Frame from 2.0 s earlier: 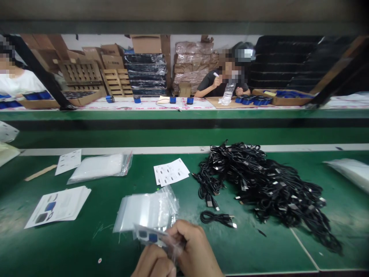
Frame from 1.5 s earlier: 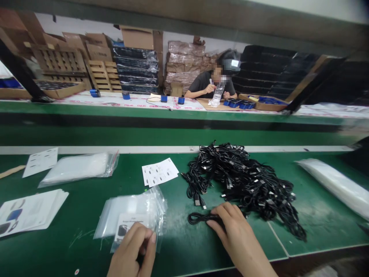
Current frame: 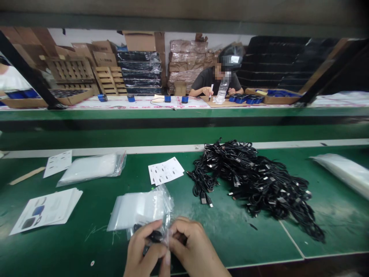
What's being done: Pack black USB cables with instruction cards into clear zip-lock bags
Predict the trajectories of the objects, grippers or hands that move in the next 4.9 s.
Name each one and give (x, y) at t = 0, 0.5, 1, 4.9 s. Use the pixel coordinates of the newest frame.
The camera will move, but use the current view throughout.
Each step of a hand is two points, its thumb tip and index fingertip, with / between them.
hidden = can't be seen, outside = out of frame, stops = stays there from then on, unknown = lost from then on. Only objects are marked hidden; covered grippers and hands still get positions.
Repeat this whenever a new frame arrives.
clear zip-lock bag: (151, 237) (156, 251) (159, 261) hidden
printed instruction card: (144, 235) (153, 253) (157, 263) hidden
coiled black USB cable: (152, 236) (160, 259) (160, 266) hidden
left hand: (162, 248)/(163, 256) (162, 242)/(158, 255) (158, 243)/(153, 262) (138, 232)/(144, 221)
right hand: (168, 236)/(165, 240) (168, 256)/(164, 243) (174, 264)/(174, 265) (154, 230)/(148, 231)

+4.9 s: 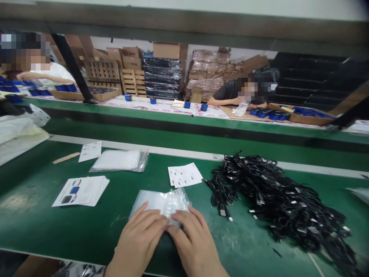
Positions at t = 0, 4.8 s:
left hand: (162, 228)/(167, 219) (154, 214)/(157, 214)
right hand: (181, 230)/(173, 229) (186, 246)/(188, 251)

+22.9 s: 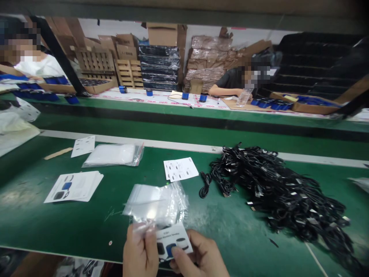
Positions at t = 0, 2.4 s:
printed instruction card: (172, 242) (163, 235)
clear zip-lock bag: (144, 229) (167, 236)
right hand: (171, 249)/(170, 253) (181, 241)/(184, 248)

